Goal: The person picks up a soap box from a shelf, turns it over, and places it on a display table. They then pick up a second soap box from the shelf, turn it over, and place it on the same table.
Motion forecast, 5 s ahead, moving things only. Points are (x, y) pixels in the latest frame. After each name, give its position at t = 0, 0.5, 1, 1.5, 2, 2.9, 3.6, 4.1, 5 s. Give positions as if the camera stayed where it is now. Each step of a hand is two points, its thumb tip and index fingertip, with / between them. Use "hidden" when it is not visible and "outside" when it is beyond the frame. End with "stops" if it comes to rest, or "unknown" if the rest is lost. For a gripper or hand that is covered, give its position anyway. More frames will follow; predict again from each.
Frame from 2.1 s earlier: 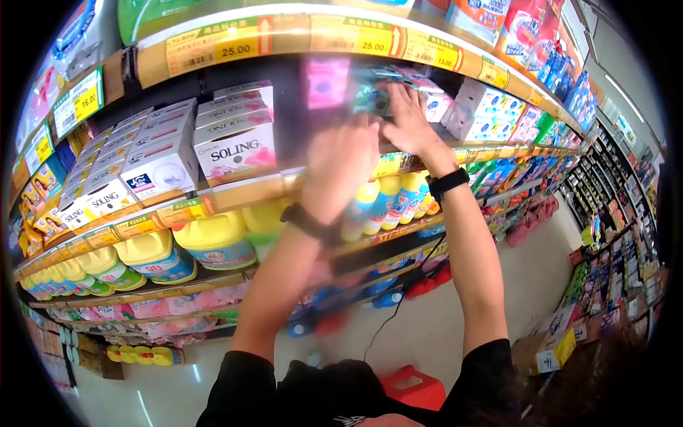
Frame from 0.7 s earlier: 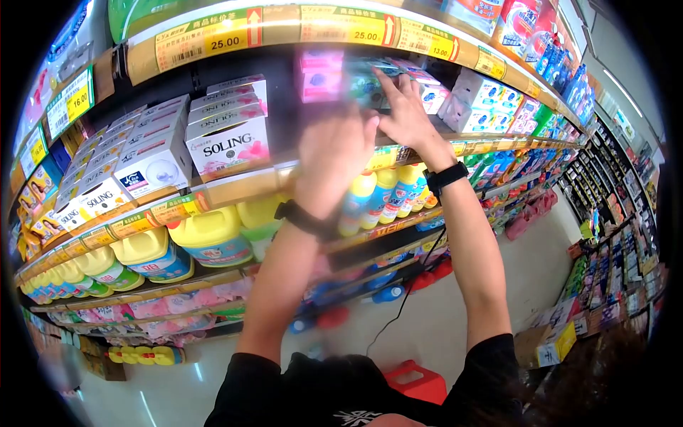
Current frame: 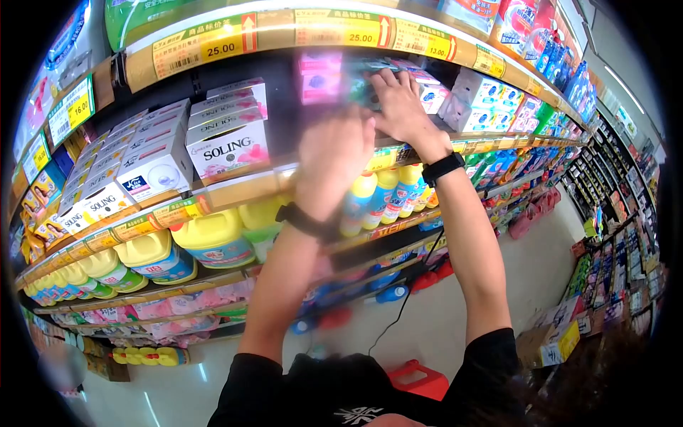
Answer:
green soap box: (364, 78) (363, 81) (363, 81) (362, 78) (363, 76) (377, 95) (358, 273) (272, 394) outside
left hand: (371, 121)/(352, 111) (372, 119)/(354, 110) (370, 118)/(353, 110) (368, 120)/(352, 106) (367, 122)/(349, 108) (369, 124)/(347, 101) (358, 306)/(311, 259) (286, 403)/(257, 379) outside
right hand: (368, 111)/(369, 75) (371, 109)/(374, 82) (374, 113)/(375, 75) (366, 94)/(372, 80) (358, 75)/(371, 78) (381, 117)/(372, 70) (367, 306)/(358, 238) (294, 404)/(270, 370) outside

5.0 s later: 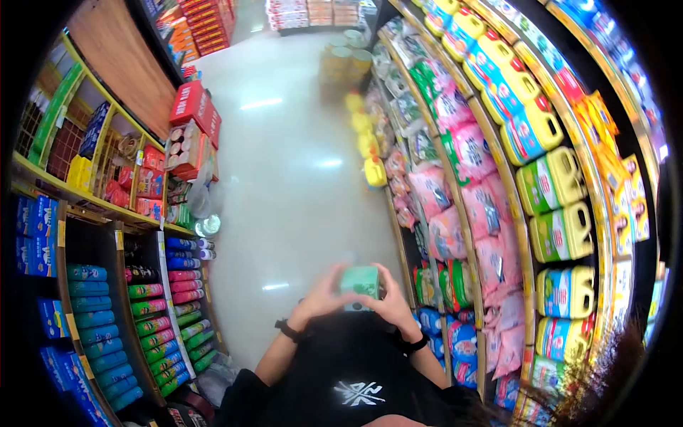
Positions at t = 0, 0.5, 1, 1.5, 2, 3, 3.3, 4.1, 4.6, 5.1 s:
green soap box: (360, 285) (313, 188) (295, 119) (293, 66) (276, 28) (262, 2) (262, 0) outside outside outside
left hand: (355, 296)/(350, 262) (308, 202)/(304, 182) (293, 134)/(285, 121) (289, 67)/(288, 69) (275, 29)/(267, 25) (262, 3)/(252, 3) (262, 3)/(255, 2) outside outside outside
right hand: (359, 298)/(372, 265) (314, 203)/(321, 165) (295, 121)/(304, 105) (291, 68)/(304, 57) (275, 34)/(287, 26) (261, 5)/outside (262, 3)/outside outside outside outside

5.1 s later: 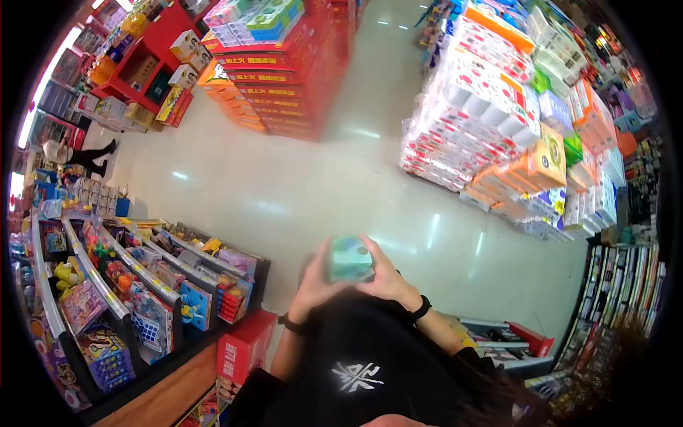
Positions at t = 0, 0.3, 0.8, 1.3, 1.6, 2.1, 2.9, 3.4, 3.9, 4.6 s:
green soap box: (350, 259) (328, 209) (261, 127) (251, 89) (246, 54) (252, 5) stops
left hand: (348, 282)/(329, 236) (325, 231)/(309, 185) (252, 142)/(248, 112) (238, 100)/(236, 85) (233, 68)/(232, 53) (244, 28)/(239, 14) (254, 17)/(242, 6) (255, 18)/(243, 6) stops
right hand: (352, 284)/(360, 236) (334, 231)/(334, 186) (261, 145)/(275, 113) (248, 105)/(266, 78) (244, 64)/(258, 41) (248, 12)/outside (248, 7)/outside (246, 0)/outside (249, 4)/outside (251, 8)/outside

